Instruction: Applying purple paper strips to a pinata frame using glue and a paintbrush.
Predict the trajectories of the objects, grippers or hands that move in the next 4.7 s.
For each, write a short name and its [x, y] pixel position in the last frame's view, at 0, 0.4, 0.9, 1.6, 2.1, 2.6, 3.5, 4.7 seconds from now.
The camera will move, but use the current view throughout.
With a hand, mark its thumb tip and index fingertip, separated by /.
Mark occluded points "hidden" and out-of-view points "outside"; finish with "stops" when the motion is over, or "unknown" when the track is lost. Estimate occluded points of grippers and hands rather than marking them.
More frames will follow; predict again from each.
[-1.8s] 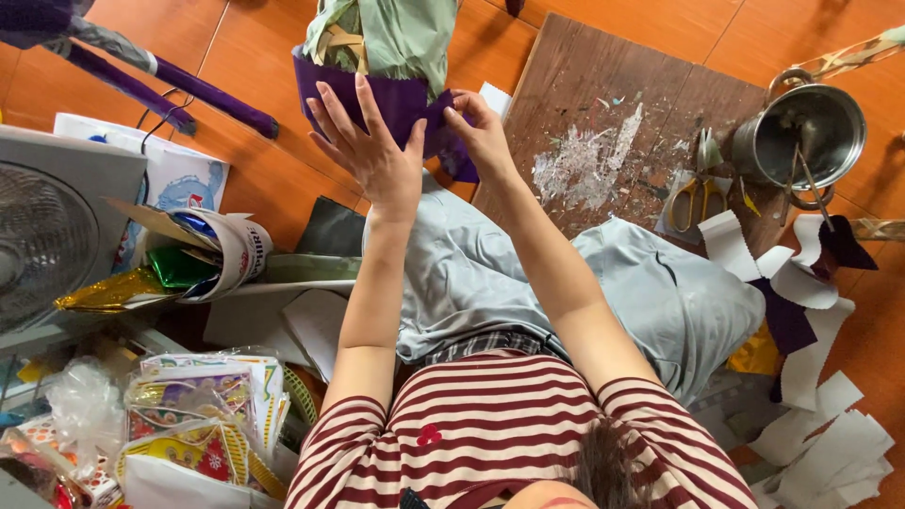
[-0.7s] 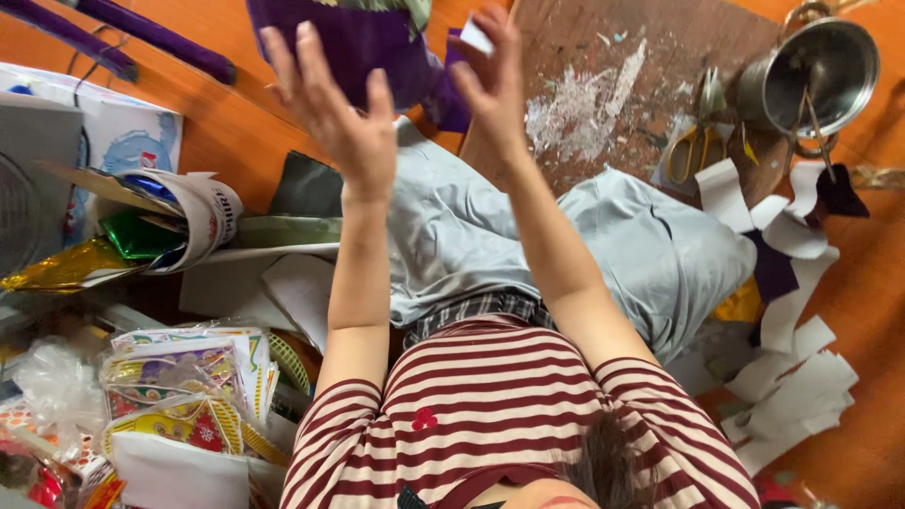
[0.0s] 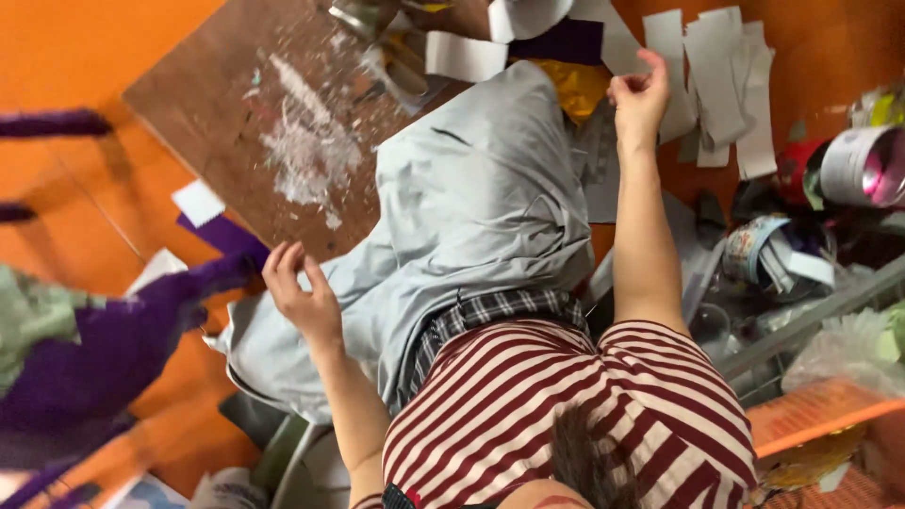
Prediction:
gold-handled scissors: [397, 62] [397, 62] [397, 62] [397, 62] [397, 62] [397, 62] [397, 62] [348, 48]
purple paper strip with white back: [557, 41] [557, 41] [564, 35] [376, 201] [323, 275] [320, 223] [292, 273] [274, 302]
left hand: [306, 257]/[298, 244] [327, 246]/[322, 235] [327, 249]/[320, 236] [312, 234]/[389, 205] [313, 276]/[328, 238] [335, 279]/[344, 244] [178, 308]/[215, 228] [236, 303]/[228, 284]
right hand: [616, 75]/[637, 49] [522, 30]/[520, 19] outside [390, 351]/[388, 352] [431, 375]/[406, 378] [375, 113]/[301, 160] [360, 268]/[319, 239] [357, 57]/[353, 5]

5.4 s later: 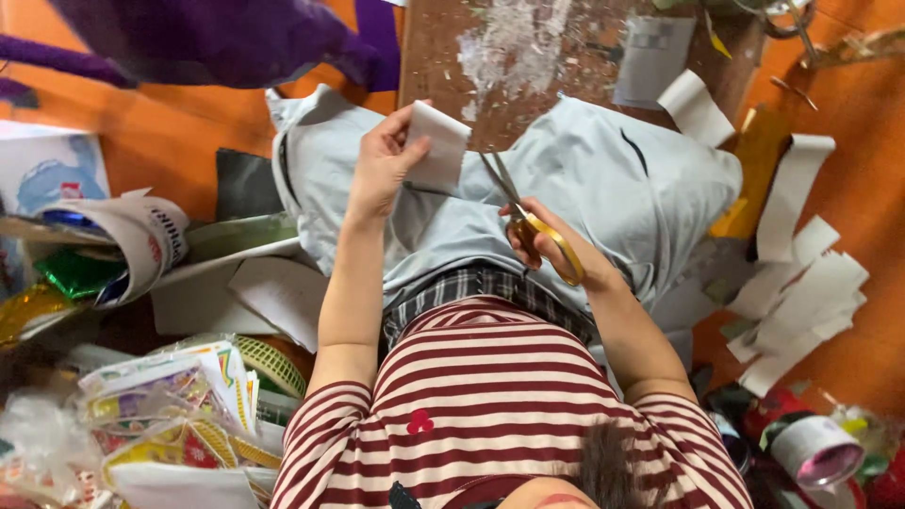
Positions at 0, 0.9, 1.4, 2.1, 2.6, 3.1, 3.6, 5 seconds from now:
gold-handled scissors: [526, 223] [521, 228] [514, 222] [493, 206] [498, 241] [518, 225] [517, 227] [659, 38]
purple paper strip with white back: [437, 147] [466, 162] [474, 170] [466, 144] [425, 168] [426, 178] [439, 179] [463, 86]
left hand: [431, 140]/[424, 102] [460, 163]/[475, 126] [470, 169]/[484, 140] [435, 139]/[467, 160] [423, 130]/[440, 134] [424, 144]/[444, 146] [448, 159]/[455, 175] [450, 58]/[480, 61]
right hand: [537, 240]/[499, 215] [550, 222]/[508, 230] [540, 211]/[502, 221] [491, 205]/[485, 183] [497, 279]/[477, 241] [541, 240]/[495, 218] [562, 225]/[495, 226] [479, 152]/[472, 134]

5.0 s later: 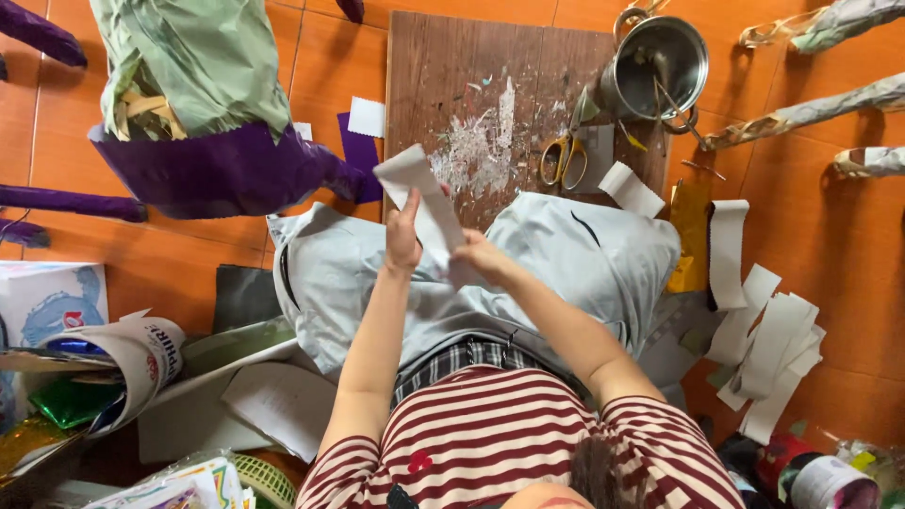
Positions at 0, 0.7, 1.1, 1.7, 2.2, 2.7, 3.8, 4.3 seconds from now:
thin wooden glue brush: [660, 91] [660, 91] [672, 82] [578, 119] [455, 150] [471, 253] [467, 145] [647, 110]
purple paper strip with white back: [427, 205] [490, 167] [489, 163] [454, 166] [453, 173] [464, 183] [442, 163] [435, 166]
left hand: [413, 188]/[437, 186] [467, 193]/[466, 180] [472, 192]/[461, 178] [444, 201]/[453, 197] [451, 208]/[459, 210] [456, 213]/[466, 214] [443, 217]/[437, 197] [431, 205]/[435, 193]
right hand: [449, 254]/[442, 241] [628, 126]/[641, 107] [678, 118]/[680, 112] [601, 169]/[588, 168] [489, 182]/[477, 167] [510, 281]/[502, 271] [494, 184]/[478, 164] [637, 117]/[627, 112]

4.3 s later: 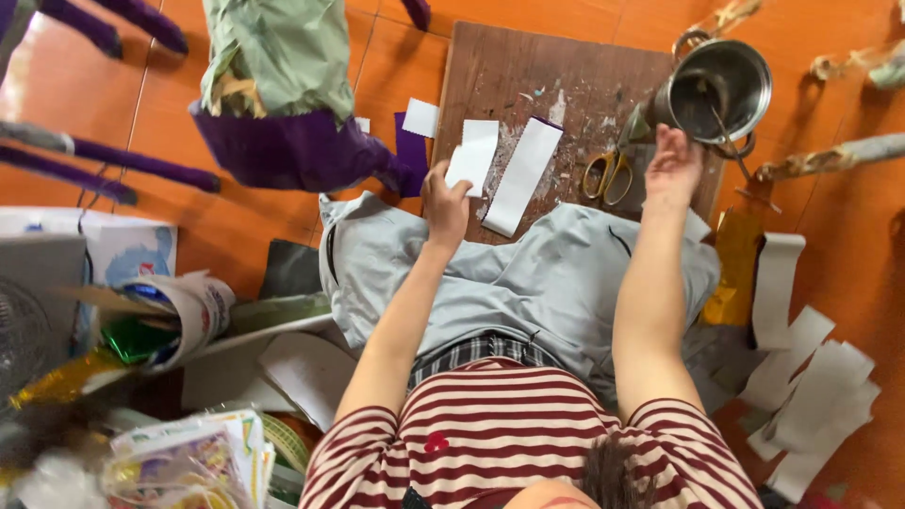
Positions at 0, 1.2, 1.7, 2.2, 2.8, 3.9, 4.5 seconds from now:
purple paper strip with white back: [472, 158] [255, 101] [265, 90] [272, 87] [287, 88] [299, 107] [299, 107]
left hand: [462, 194]/[468, 183] [181, 56]/[211, 86] [212, 51]/[227, 90] [217, 50]/[236, 85] [228, 68]/[245, 57] [408, 221]/[406, 218] [511, 229]/[493, 208]
right hand: [684, 137]/[673, 130] [356, 86]/[355, 106] [354, 93]/[358, 114] [358, 96]/[370, 117] [364, 103]/[388, 59] [509, 199]/[514, 165] [565, 163]/[570, 124]

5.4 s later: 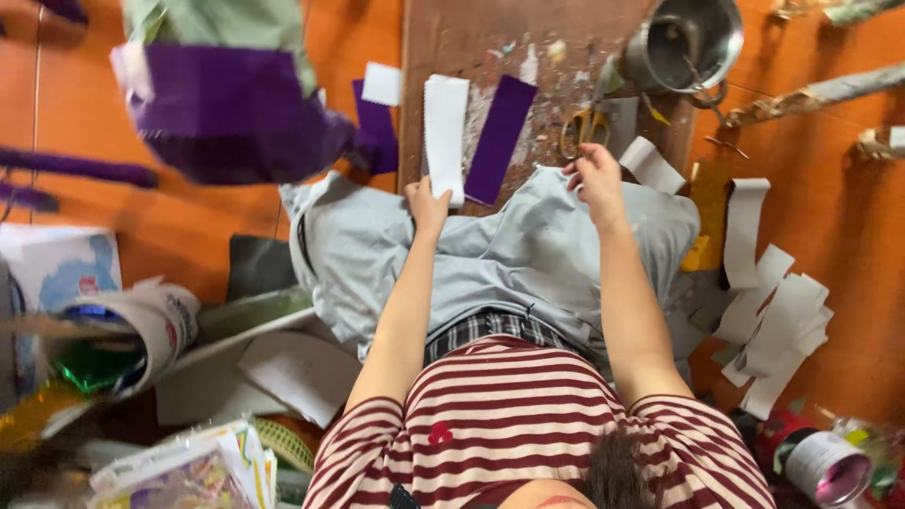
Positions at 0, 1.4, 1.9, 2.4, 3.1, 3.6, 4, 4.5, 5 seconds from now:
thin wooden glue brush: [573, 102] [455, 195] [461, 228] [459, 152] [641, 83] stops
purple paper strip with white back: [445, 139] [426, 146] [434, 148] [446, 167] [453, 163] [478, 172] [419, 186] [7, 96] [51, 67]
left hand: [450, 190]/[430, 175] [436, 187]/[444, 182] [433, 186]/[441, 184] [445, 201]/[461, 198] [449, 193]/[466, 189] [465, 161]/[482, 159] [423, 169]/[409, 148] outside outside
right hand: [578, 160]/[575, 145] [500, 233]/[489, 222] [499, 269]/[489, 256] [493, 202]/[480, 177] [602, 111]/[595, 104] [515, 185]/[514, 145] [444, 146]/[432, 132] [227, 26]/[217, 35] [188, 44]/[215, 91]

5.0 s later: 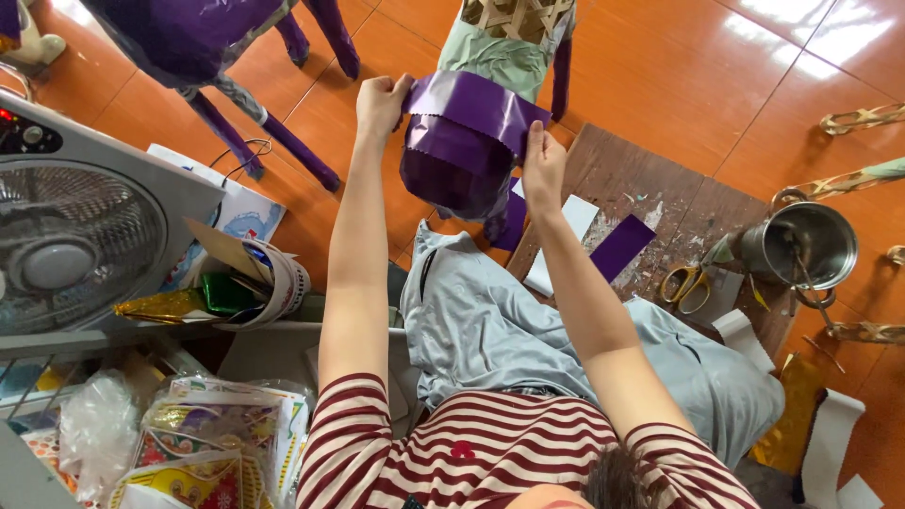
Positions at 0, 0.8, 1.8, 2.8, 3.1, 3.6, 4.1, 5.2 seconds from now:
thin wooden glue brush: [803, 271] [803, 271] [803, 271] [803, 271] [800, 281] [718, 265] [568, 235] [568, 331]
purple paper strip with white back: [477, 105] [472, 100] [468, 95] [448, 122] [448, 122] [448, 122] [448, 122] hidden
purple paper strip with white back: [571, 226] [571, 226] [571, 226] [571, 226] [535, 252] [531, 253] [543, 266] [540, 275]
left hand: [408, 71]/[404, 101] [420, 88]/[433, 96] [402, 96]/[418, 96] [515, 271]/[513, 265] [533, 279]/[514, 267] [528, 280]/[537, 279] [538, 295]/[540, 295] [526, 290]/[534, 295]
right hand: [538, 123]/[525, 155] [529, 117]/[536, 105] [505, 136]/[534, 101] [592, 277]/[590, 273] [771, 306]/[774, 300] [698, 316]/[702, 304] [585, 276]/[579, 263] [578, 387]/[576, 369]

